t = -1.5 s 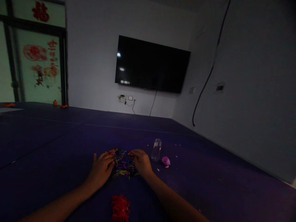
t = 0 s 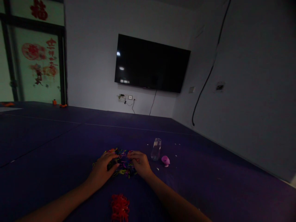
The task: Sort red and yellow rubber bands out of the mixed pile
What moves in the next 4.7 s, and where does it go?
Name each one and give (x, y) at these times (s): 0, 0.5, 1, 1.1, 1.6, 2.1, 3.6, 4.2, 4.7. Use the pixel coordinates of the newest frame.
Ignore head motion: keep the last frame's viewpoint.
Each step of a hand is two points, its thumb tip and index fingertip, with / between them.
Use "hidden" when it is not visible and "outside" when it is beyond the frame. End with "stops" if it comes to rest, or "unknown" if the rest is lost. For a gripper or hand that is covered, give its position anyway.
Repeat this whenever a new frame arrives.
left hand: (117, 164)/(119, 158) (117, 170)/(121, 167) (120, 172)/(125, 173) (120, 171)/(124, 172) (120, 173)/(129, 164) (116, 157)/(119, 163) (127, 174)/(134, 186) (116, 164)/(121, 161) (116, 165)/(121, 163)
right hand: (133, 160)/(125, 159) (132, 160)/(125, 158) (131, 162)/(125, 157) (132, 161)/(126, 157) (129, 159)/(123, 158) (123, 172)/(115, 171) (142, 155)/(135, 151) (139, 160)/(132, 160) (138, 161)/(129, 160)

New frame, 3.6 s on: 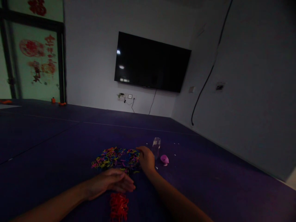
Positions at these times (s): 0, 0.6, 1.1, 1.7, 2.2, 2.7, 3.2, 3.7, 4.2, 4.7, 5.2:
left hand: (126, 173)/(133, 184) (115, 163)/(121, 160) (115, 163)/(121, 161) (120, 172)/(125, 165) (118, 167)/(121, 165) (118, 167)/(122, 165) (118, 167)/(121, 164) (118, 167)/(122, 164) (118, 168)/(122, 164) (117, 164)/(121, 159) (116, 163)/(118, 159)
right hand: (142, 154)/(135, 150) (138, 158)/(131, 158) (137, 160)/(129, 159) (133, 161)/(125, 160) (134, 161)/(128, 161) (132, 157)/(128, 152) (133, 152)/(129, 154) (131, 155)/(128, 154) (131, 157)/(128, 153) (128, 158)/(123, 154) (120, 165)/(113, 162)

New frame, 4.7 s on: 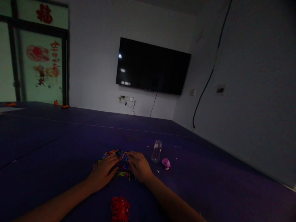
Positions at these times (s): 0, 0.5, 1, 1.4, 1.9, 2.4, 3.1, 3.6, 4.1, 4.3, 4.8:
left hand: (118, 168)/(122, 162) (117, 166)/(119, 162) (115, 164)/(116, 166) (118, 167)/(119, 169) (116, 165)/(118, 168) (113, 165)/(115, 165) (114, 166)/(117, 168) (116, 167)/(121, 170) (118, 168)/(120, 171) (117, 169)/(123, 168) (118, 167)/(119, 170)
right hand: (129, 161)/(124, 157) (121, 169)/(114, 165) (120, 173)/(112, 165) (121, 169)/(114, 168) (124, 166)/(118, 164) (125, 166)/(120, 160) (126, 163)/(120, 159) (122, 168)/(115, 165) (122, 169)/(114, 164) (122, 170)/(115, 161) (122, 167)/(118, 159)

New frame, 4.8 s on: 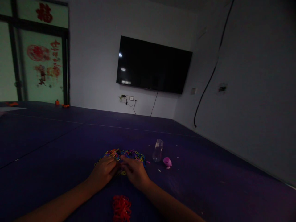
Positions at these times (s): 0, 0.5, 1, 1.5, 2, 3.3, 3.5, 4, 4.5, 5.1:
red rubber band: (120, 162) (124, 196) hidden hidden hidden hidden hidden hidden hidden hidden
left hand: (119, 166)/(120, 170) (125, 195)/(124, 200) (123, 169)/(125, 170) (123, 170)/(124, 161) (121, 166)/(123, 159) (120, 168)/(124, 162) (120, 168)/(125, 162) (119, 164)/(121, 160) (119, 164)/(121, 161) (116, 158)/(118, 157)
right hand: (124, 166)/(119, 158) (138, 153)/(135, 149) (127, 161)/(124, 154) (127, 160)/(125, 159) (127, 160)/(124, 160) stops

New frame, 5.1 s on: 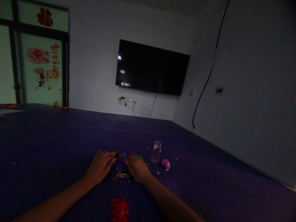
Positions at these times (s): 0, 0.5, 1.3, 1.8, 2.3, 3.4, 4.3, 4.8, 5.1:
left hand: (115, 160)/(116, 159) (116, 168)/(122, 162) (117, 167)/(122, 165) (122, 177)/(118, 197) (114, 164)/(115, 168) (115, 167)/(120, 163) (112, 163)/(118, 161) (111, 161)/(114, 164) (113, 164)/(117, 162)
right hand: (126, 163)/(123, 165) (126, 162)/(123, 164) (130, 159)/(127, 169) (124, 165)/(119, 181) (126, 163)/(126, 170) (123, 167)/(121, 161) (120, 172)/(117, 163) (120, 170)/(117, 167) (120, 170)/(118, 167)

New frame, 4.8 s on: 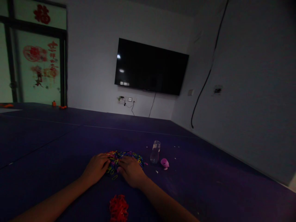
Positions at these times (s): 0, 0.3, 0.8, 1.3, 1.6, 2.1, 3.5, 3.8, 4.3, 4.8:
left hand: (110, 161)/(113, 163) (112, 163)/(116, 161) (111, 161)/(112, 167) (114, 168)/(120, 168) (110, 161)/(114, 160) (110, 161)/(112, 164) (113, 163)/(120, 156) (113, 164)/(119, 155) (112, 164)/(119, 157) (116, 166)/(119, 161)
right hand: (119, 169)/(117, 166) (119, 169)/(117, 166) (121, 165)/(120, 165) (121, 166)/(117, 159) (120, 169)/(116, 165) (123, 164)/(121, 167) (121, 168)/(115, 159) (121, 167)/(115, 160) (121, 167)/(116, 164) (124, 164)/(119, 164)

